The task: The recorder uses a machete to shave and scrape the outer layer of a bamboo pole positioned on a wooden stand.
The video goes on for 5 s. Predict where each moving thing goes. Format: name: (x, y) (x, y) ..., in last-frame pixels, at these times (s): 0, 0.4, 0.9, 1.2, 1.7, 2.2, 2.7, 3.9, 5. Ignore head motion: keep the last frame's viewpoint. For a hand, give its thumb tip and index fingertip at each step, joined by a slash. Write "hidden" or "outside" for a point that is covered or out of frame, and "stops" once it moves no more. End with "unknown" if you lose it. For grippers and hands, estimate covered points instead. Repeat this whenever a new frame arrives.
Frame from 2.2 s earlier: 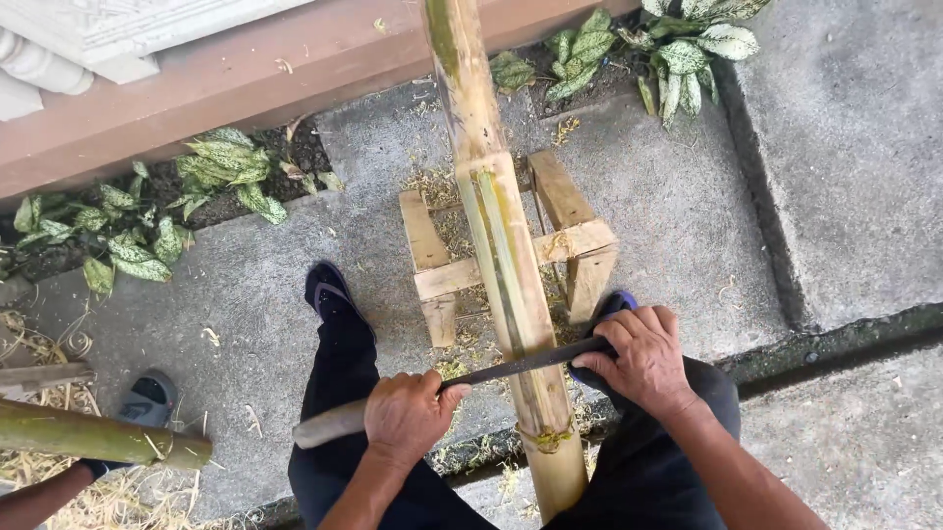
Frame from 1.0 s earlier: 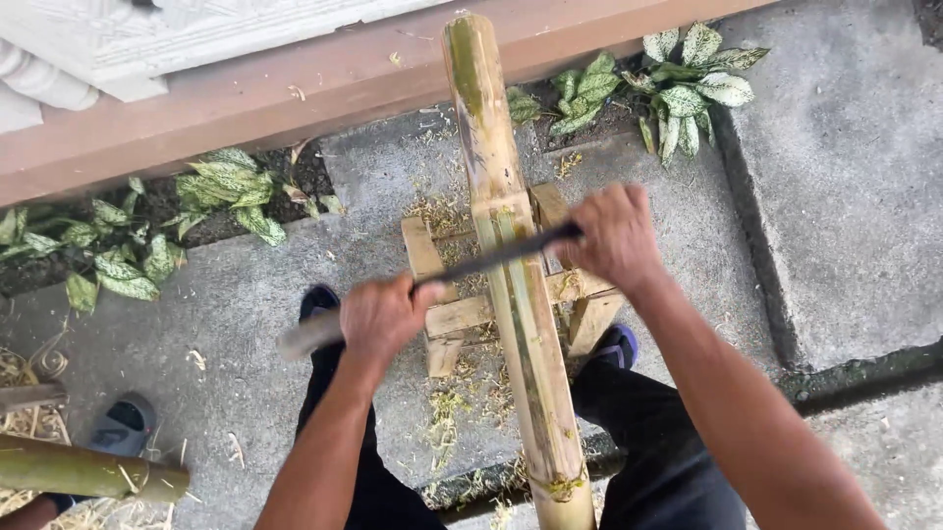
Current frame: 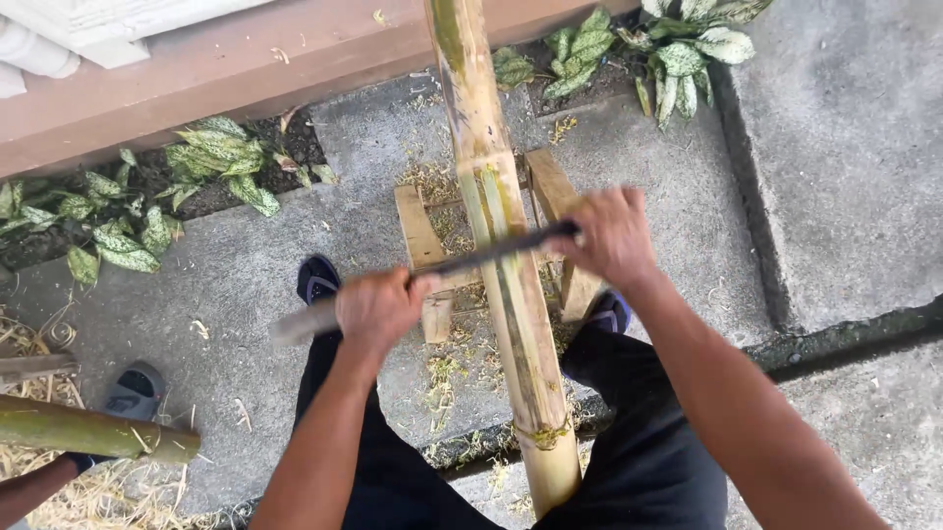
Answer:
machete: (446, 266) (479, 391) (467, 296) (482, 371) (495, 392) (498, 411) (488, 420) (493, 396) (481, 416)
left hand: (438, 288)/(405, 302) (467, 390)/(430, 397) (462, 313)/(422, 324) (474, 379)/(434, 387) (489, 394)/(451, 403) (488, 419)/(450, 429) (481, 427)/(446, 438) (481, 408)/(445, 414) (467, 418)/(430, 421)
right hand: (543, 258)/(567, 234) (574, 370)/(598, 339) (562, 281)/(589, 251) (577, 355)/(602, 323) (590, 368)/(615, 337) (588, 387)/(609, 352) (584, 402)/(602, 368) (586, 390)/(608, 356) (574, 403)/(598, 375)

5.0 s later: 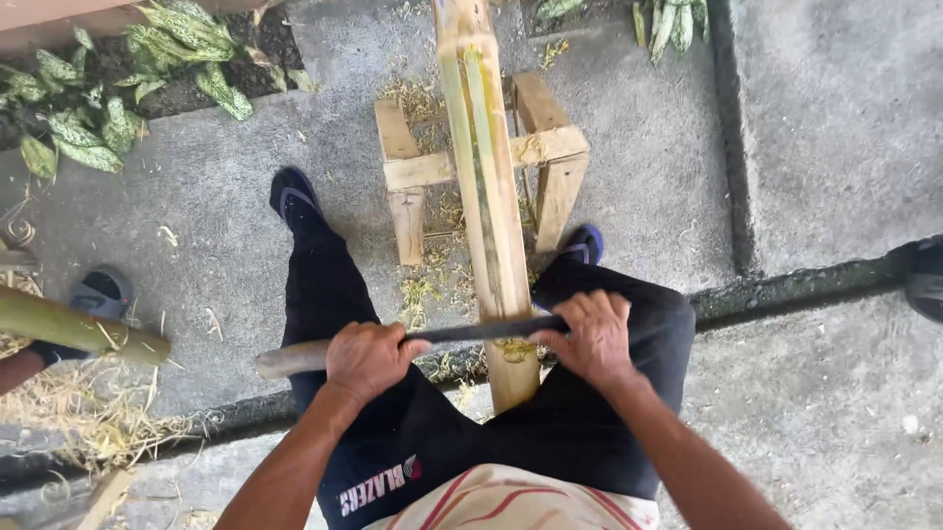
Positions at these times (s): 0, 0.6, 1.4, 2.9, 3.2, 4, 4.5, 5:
machete: (441, 336) (437, 306) (444, 352) (275, 366) (281, 362) (262, 358) (344, 342) (414, 266)
left hand: (427, 337)/(392, 342) (433, 319)/(397, 330) (436, 350)/(401, 358) (286, 390)/(302, 414) (293, 382)/(306, 406) (284, 387)/(290, 405) (353, 376)/(355, 394) (388, 301)/(381, 286)
right hand: (532, 325)/(557, 299) (534, 285)/(554, 257) (540, 312)/(560, 285) (523, 224)/(530, 195) (488, 300)/(493, 251) (475, 295)/(499, 245) (517, 255)/(524, 246) (554, 145)/(525, 182)

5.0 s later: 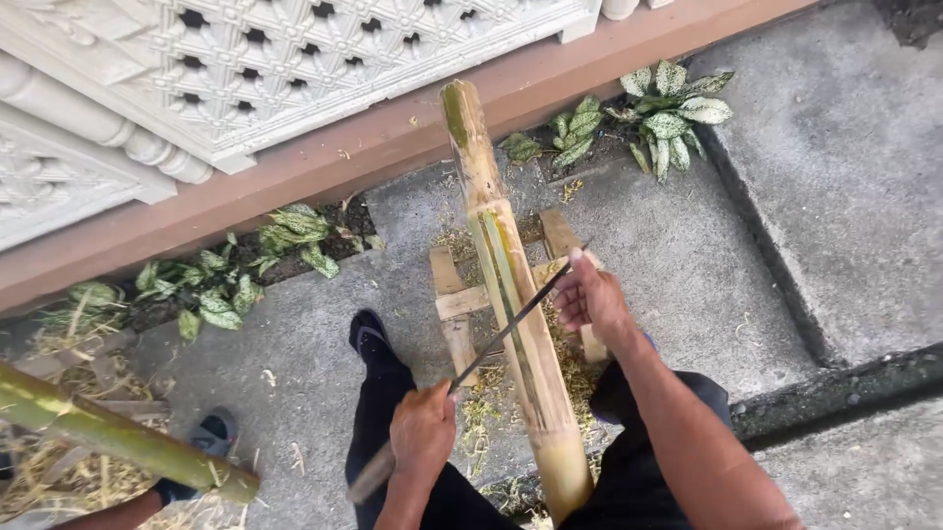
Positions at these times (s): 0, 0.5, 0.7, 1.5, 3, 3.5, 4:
machete: (474, 365) (486, 323) (489, 322) (483, 277) (484, 262) (486, 273) (481, 260)
left hand: (454, 397)/(448, 385) (447, 356)/(425, 320) (424, 351)/(410, 339) (418, 300)/(403, 300) (414, 273)/(406, 278) (415, 288)/(404, 288) (416, 268)/(403, 277)
right hand: (580, 260)/(561, 290) (590, 264)/(580, 278) (600, 260)/(591, 276) (604, 225)/(584, 243) (604, 204)/(589, 217) (605, 208)/(585, 218) (605, 199)/(589, 213)

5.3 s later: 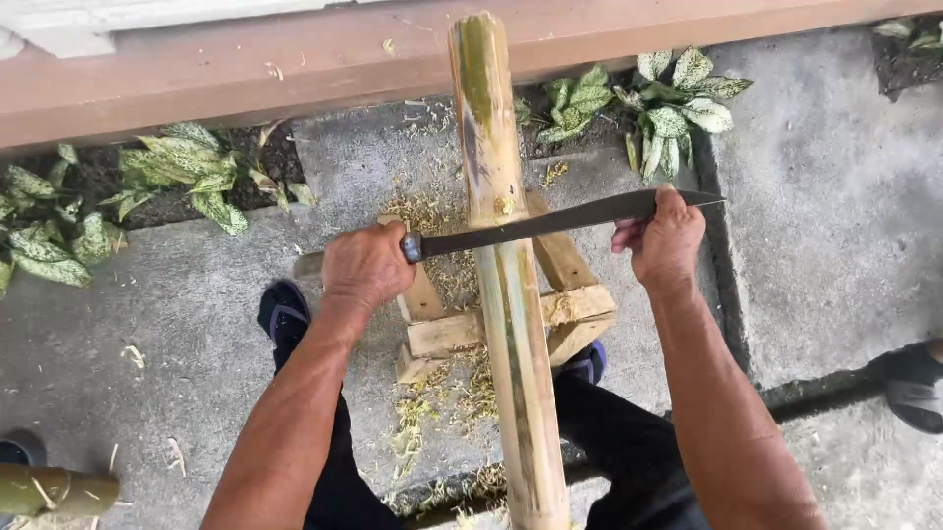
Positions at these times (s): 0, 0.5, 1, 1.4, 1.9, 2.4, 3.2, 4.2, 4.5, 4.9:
machete: (504, 233) (499, 256) (504, 283) (512, 251) (512, 256) (507, 246) (500, 268) (505, 368) (473, 276) (459, 224)
left hand: (414, 269)/(403, 266) (406, 262)/(395, 258) (416, 245)/(407, 238) (418, 252)/(401, 250) (417, 267)/(399, 260) (413, 275)/(406, 273) (410, 285)/(395, 289) (465, 404)/(443, 396) (427, 302)/(420, 307) (437, 240)/(407, 257)
right hand: (663, 187)/(636, 205) (666, 209)/(640, 224) (658, 191)/(633, 210) (673, 208)/(650, 214) (663, 200)/(632, 218) (656, 206)/(633, 221) (643, 217)/(611, 232) (595, 330)/(599, 299) (577, 249)/(592, 238) (552, 206)/(571, 189)

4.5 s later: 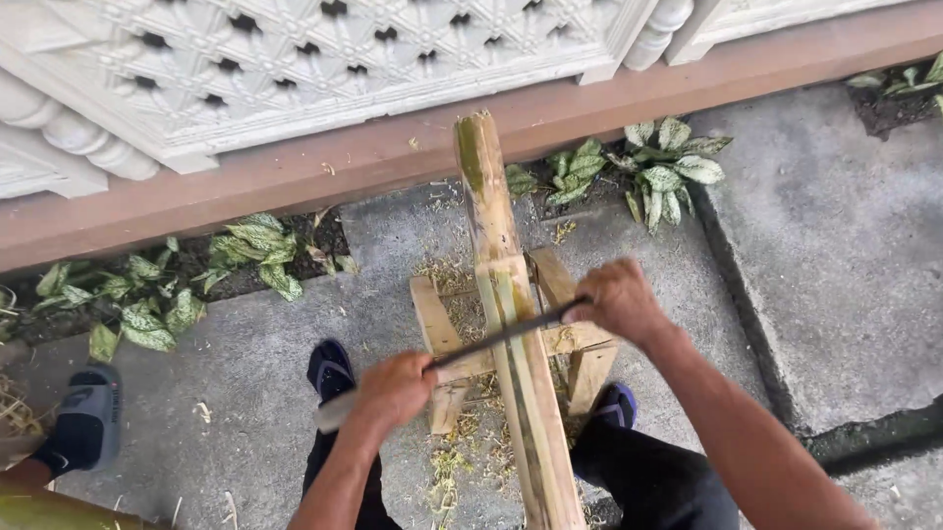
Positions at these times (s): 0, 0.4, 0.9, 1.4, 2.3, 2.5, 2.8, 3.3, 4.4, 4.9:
machete: (474, 347) (458, 303) (463, 308) (462, 297) (476, 292) (477, 294) (474, 299) (470, 308) (495, 424) (504, 498)
left hand: (434, 373)/(430, 379) (439, 316)/(417, 335) (441, 321)/(412, 341) (442, 325)/(414, 355) (455, 307)/(422, 324) (455, 305)/(427, 323) (452, 309)/(424, 331) (447, 324)/(423, 347) (474, 446)/(440, 456) (479, 515)/(445, 523)
right hand: (565, 317)/(578, 306) (536, 281)/(553, 266) (536, 286)/(548, 271) (539, 274)/(550, 258) (552, 274)/(566, 254) (553, 274)/(569, 255) (558, 279)/(571, 265) (556, 282)/(570, 272) (568, 409)/(582, 383) (583, 480)/(595, 449)

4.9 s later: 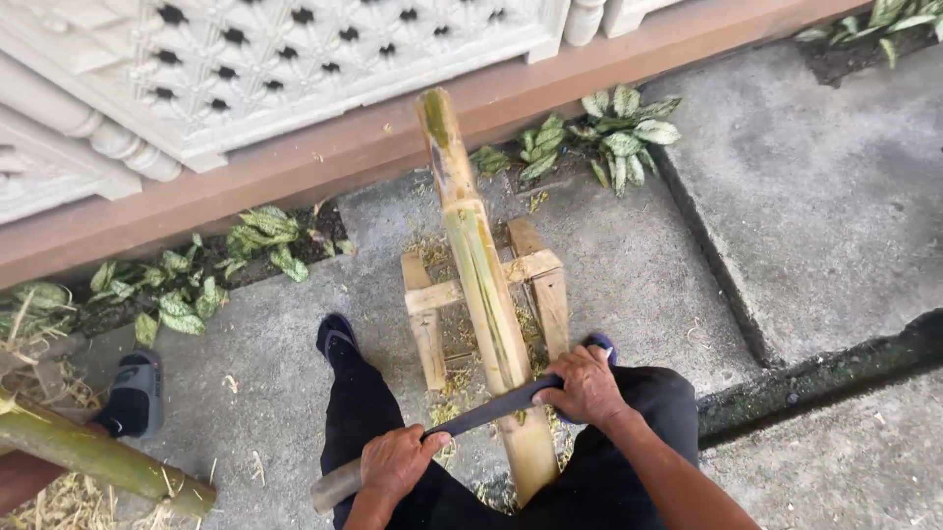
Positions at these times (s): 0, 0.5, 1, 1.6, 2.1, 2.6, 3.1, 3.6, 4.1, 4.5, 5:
machete: (469, 420) (465, 418) (429, 373) (411, 342) (401, 339) (416, 356) (421, 349) (428, 268) (429, 242) (430, 281) (458, 385)
shaved bamboo pole: (489, 297) (489, 297) (487, 295) (490, 285) (495, 307) (479, 302) (471, 308) stops
left hand: (445, 432)/(418, 445) (446, 431)/(425, 448) (426, 388)/(415, 404) (418, 360)/(420, 373) (421, 372)/(422, 375) (429, 366)/(434, 377) (424, 371)/(431, 388) (414, 280)/(402, 301) (418, 248)/(394, 265) (424, 284)/(401, 302) (450, 391)/(426, 407)
right hand: (538, 401)/(551, 377) (531, 403)/(542, 379) (502, 430)/(544, 380) (513, 444)/(548, 383) (517, 462)/(536, 412) (497, 448)/(523, 398) (520, 385)/(526, 365) (502, 234)/(517, 223) (495, 224)/(514, 200) (507, 263)/(527, 241) (530, 361)/(551, 332)

